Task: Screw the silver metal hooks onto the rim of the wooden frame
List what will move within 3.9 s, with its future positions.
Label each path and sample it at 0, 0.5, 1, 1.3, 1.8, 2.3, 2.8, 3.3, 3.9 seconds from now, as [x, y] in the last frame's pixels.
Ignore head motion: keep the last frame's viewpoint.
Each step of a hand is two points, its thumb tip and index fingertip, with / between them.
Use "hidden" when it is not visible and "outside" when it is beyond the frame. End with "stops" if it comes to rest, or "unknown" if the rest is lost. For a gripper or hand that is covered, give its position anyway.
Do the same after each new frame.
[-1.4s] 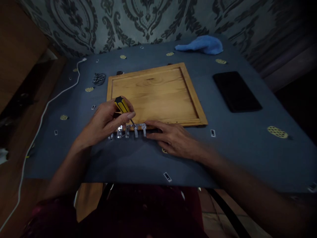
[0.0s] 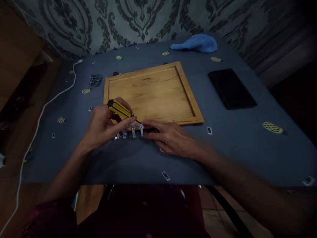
yellow and black screwdriver: [125, 112] [128, 115] [130, 115] [129, 116] [131, 116] [132, 116] [130, 115] [129, 115] [126, 112]
left hand: [139, 117]/[131, 115] [139, 121]/[133, 119] [141, 121]/[138, 115] [139, 121]/[138, 110] [142, 123]/[137, 112] [137, 123]/[138, 112] [136, 121]/[136, 109] [137, 121]/[135, 110] [138, 116]/[131, 108]

